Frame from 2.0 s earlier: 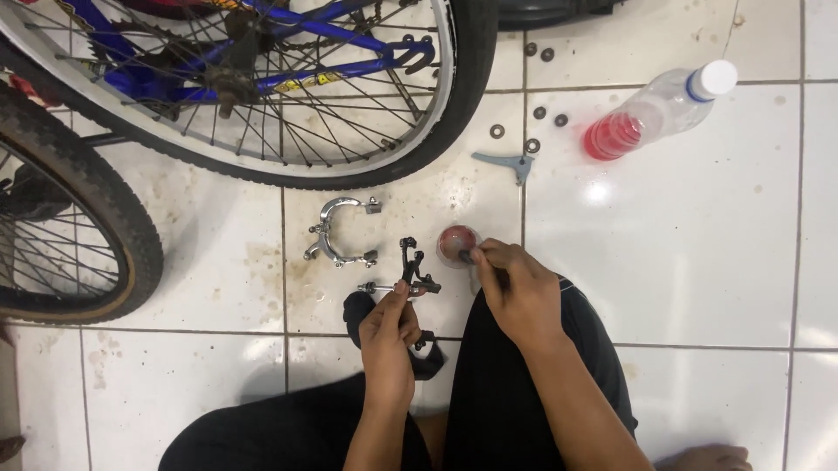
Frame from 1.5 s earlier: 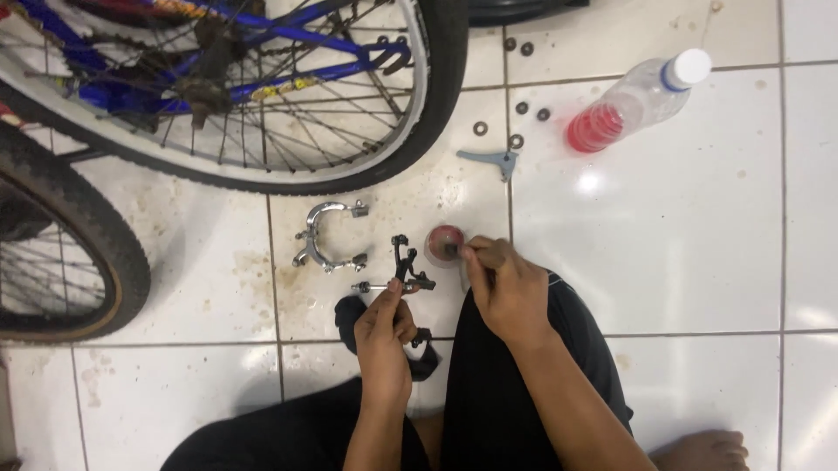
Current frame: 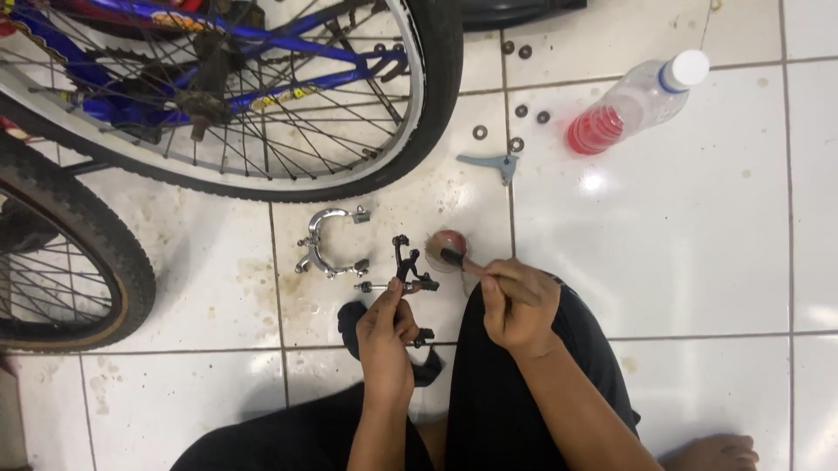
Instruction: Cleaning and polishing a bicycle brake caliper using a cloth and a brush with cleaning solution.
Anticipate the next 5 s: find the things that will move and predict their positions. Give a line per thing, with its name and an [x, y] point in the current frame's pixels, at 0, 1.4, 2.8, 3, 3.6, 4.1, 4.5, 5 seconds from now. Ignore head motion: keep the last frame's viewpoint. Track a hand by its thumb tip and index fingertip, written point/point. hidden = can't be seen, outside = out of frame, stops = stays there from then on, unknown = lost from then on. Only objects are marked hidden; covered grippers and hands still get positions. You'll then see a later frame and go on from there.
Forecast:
black and silver brake caliper: [405, 277] [406, 284] [397, 287] [396, 288] [393, 286] [395, 290] [368, 300] [348, 345]
wooden-handled paintbrush: [473, 267] [476, 263] [476, 269] [473, 270] [476, 268] [476, 273] [466, 268] [399, 384]
left hand: [391, 283]/[412, 306] [394, 288]/[419, 298] [381, 291]/[408, 298] [383, 293]/[410, 300] [379, 291]/[408, 298] [380, 297]/[409, 304] [337, 316]/[370, 334] [335, 372]/[356, 385]
right hand: [487, 274]/[491, 282] [476, 261]/[488, 263] [483, 282]/[483, 290] [479, 275]/[486, 287] [492, 279]/[492, 290] [482, 273]/[491, 275] [471, 279]/[476, 287] [415, 396]/[413, 399]

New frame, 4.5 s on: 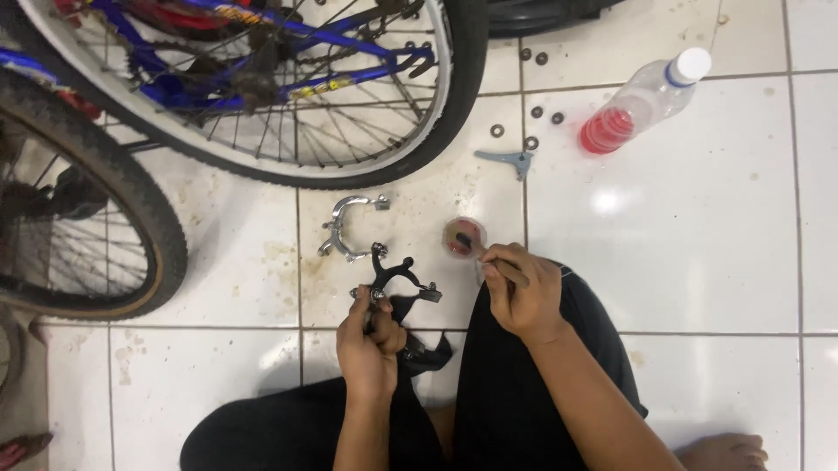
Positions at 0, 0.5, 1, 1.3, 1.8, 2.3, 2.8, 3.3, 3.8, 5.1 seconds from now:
black and silver brake caliper: [385, 277] [363, 322] [348, 328] [359, 323] [351, 322] [353, 319] [359, 332] [383, 332] [374, 331] [371, 320]
wooden-handled paintbrush: [481, 251] [411, 350] [392, 366] [374, 374] [381, 376] [377, 392] [402, 357] [405, 346] [396, 345] [385, 361]
left hand: [355, 291]/[385, 310] [348, 346]/[368, 361] [356, 349]/[359, 344] [376, 346]/[376, 358] [369, 346]/[371, 353] [375, 347]/[373, 358] [380, 362]/[374, 355] [385, 367]/[378, 353] [373, 359]/[366, 346] [372, 351]/[365, 337]
right hand: [485, 261]/[489, 271] [427, 362]/[424, 366] [404, 376]/[399, 382] [372, 382]/[375, 375] [383, 391]/[380, 381] [375, 397]/[374, 394] [407, 352]/[412, 379] [417, 342]/[407, 358] [405, 341]/[397, 351] [389, 367]/[379, 366]

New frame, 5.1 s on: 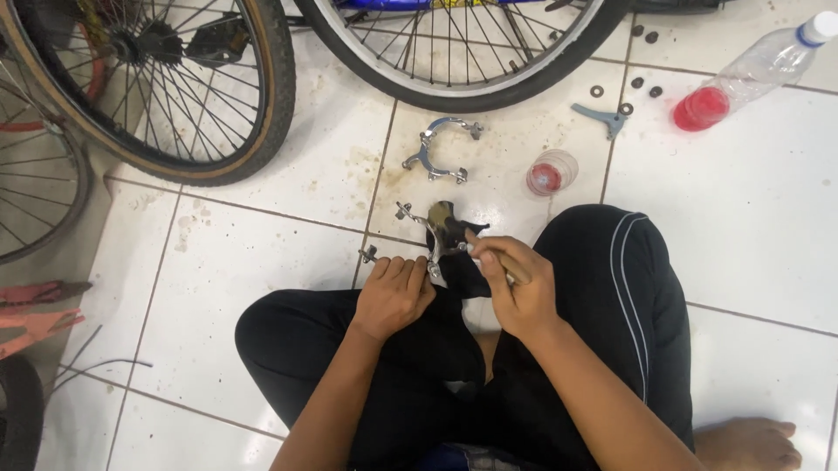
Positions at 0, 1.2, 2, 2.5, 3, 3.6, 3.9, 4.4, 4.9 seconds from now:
black and silver brake caliper: [432, 239] [409, 228] [390, 234] [387, 232] [386, 230] [388, 230] [391, 234] [395, 233] [388, 233]
wooden-handled paintbrush: [475, 242] [476, 243] [430, 260] [446, 256] [461, 250] [459, 253] [470, 249] [468, 251] [483, 230]
left hand: [426, 271]/[425, 254] [407, 247]/[407, 253] [373, 244]/[385, 256] [371, 246]/[381, 256] [370, 245]/[378, 256] [372, 247]/[380, 257] [377, 247]/[385, 258] [385, 247]/[391, 257] [374, 249]/[382, 257]
right hand: [481, 245]/[465, 249] [488, 249]/[470, 255] [434, 271]/[429, 262] [447, 271]/[443, 266] [469, 253]/[459, 259] [461, 247]/[457, 256] [479, 241]/[468, 254] [465, 240]/[460, 249] [495, 223]/[479, 244]

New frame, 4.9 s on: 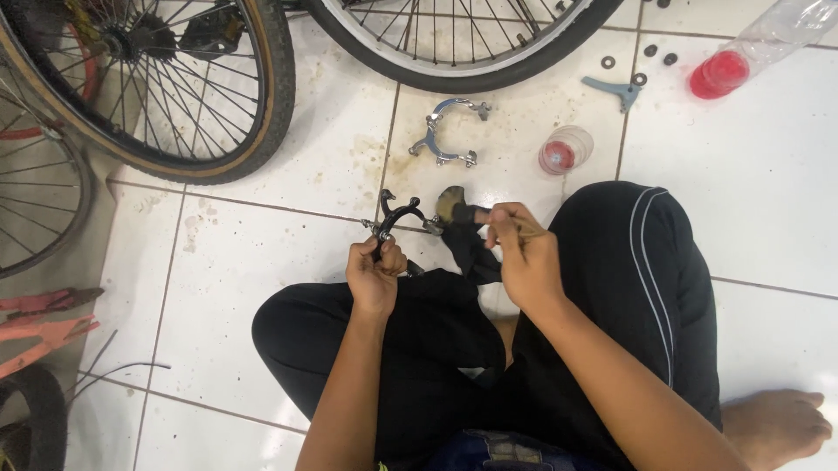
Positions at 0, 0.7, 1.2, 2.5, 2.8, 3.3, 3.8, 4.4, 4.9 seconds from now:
black and silver brake caliper: [388, 224] [397, 231] [411, 235] [400, 229] [398, 226] [405, 233] [406, 233] [409, 227] [406, 226]
wooden-handled paintbrush: [486, 217] [448, 243] [431, 254] [451, 245] [447, 251] [439, 248] [447, 242] stops
left hand: [374, 241]/[383, 249] [393, 242]/[402, 253] [414, 250]/[414, 262] [397, 242]/[407, 257] [398, 243]/[408, 256] [383, 233]/[416, 246] [354, 238]/[419, 247] [358, 242]/[428, 241] [363, 245]/[429, 230]
right hand: [498, 210]/[482, 231] [459, 248]/[446, 253] [444, 261]/[430, 268] [461, 248]/[448, 253] [455, 249]/[443, 256] [447, 255]/[437, 259] [459, 248]/[447, 255] [465, 243]/[452, 254] [457, 246]/[447, 252]

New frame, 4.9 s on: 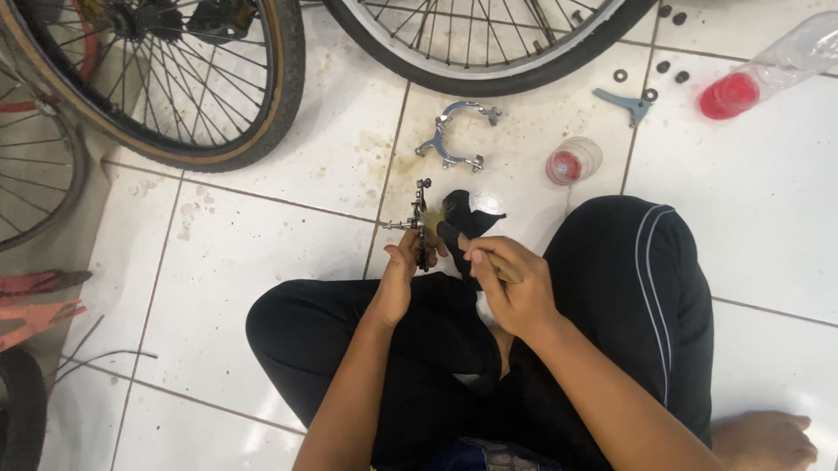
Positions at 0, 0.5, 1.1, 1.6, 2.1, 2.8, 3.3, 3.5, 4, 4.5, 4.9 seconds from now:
black and silver brake caliper: [418, 224] [416, 222] [419, 220] [418, 225] [415, 217] [409, 218] [428, 211] [436, 202] [434, 188] [413, 180] [413, 177]
wooden-handled paintbrush: [466, 243] [468, 256] [471, 261] [477, 275] [463, 264] [507, 271] [531, 270] [500, 265] [508, 265] [519, 246] [520, 247]
left hand: [375, 241]/[439, 229] [361, 243]/[430, 224] [352, 239]/[430, 211] [356, 240]/[435, 218] [353, 234]/[428, 212] [336, 228]/[432, 208] [349, 212]/[447, 203] [356, 206]/[455, 200] [347, 192]/[447, 185] [386, 176]/[423, 161] [400, 177]/[422, 162]
right hand: [475, 248]/[464, 253] [482, 254]/[465, 268] [485, 259]/[470, 271] [492, 259]/[477, 284] [477, 260]/[463, 279] [545, 259]/[518, 293] [571, 265]/[542, 292] [530, 269]/[506, 294] [532, 271]/[511, 294] [547, 251]/[518, 267] [548, 255]/[522, 273]

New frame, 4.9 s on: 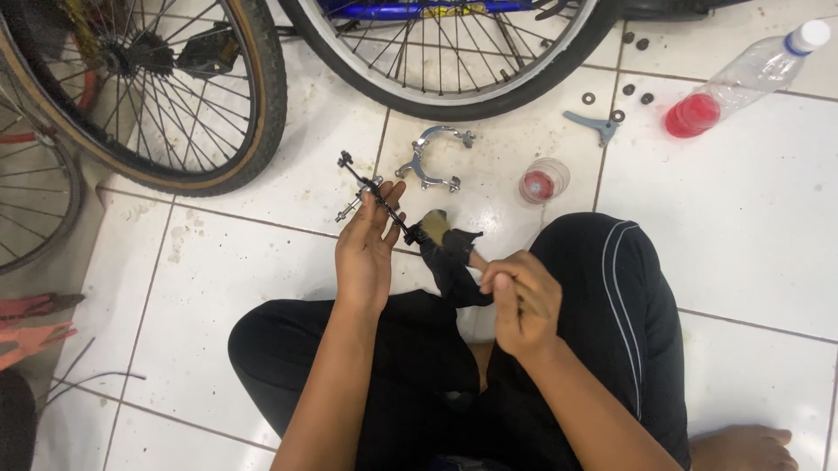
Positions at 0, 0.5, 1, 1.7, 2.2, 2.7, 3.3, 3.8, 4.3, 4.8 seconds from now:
black and silver brake caliper: [380, 198] [379, 199] [390, 204] [389, 206] [386, 206] [387, 215] [394, 234] [394, 226] [389, 233] [388, 236]
wooden-handled paintbrush: [478, 260] [471, 267] [483, 261] [490, 264] [498, 261] [489, 263] [487, 255] [469, 254] [450, 264] [470, 249]
left hand: [365, 198]/[390, 183] [337, 198]/[393, 181] [339, 205]/[407, 191] [351, 226]/[399, 198] [348, 223]/[395, 195] [345, 224]/[399, 209] [390, 231]/[408, 244] [383, 229]/[401, 246] [379, 236]/[396, 256] [373, 240]/[393, 259]
right hand: [502, 267]/[482, 286] [491, 270]/[473, 289] [504, 262]/[485, 282] [513, 259]/[492, 281] [522, 261]/[498, 281] [513, 253]/[490, 278] [508, 249]/[488, 269] [487, 256]/[470, 271] [449, 270]/[443, 267] [485, 256]/[469, 265]

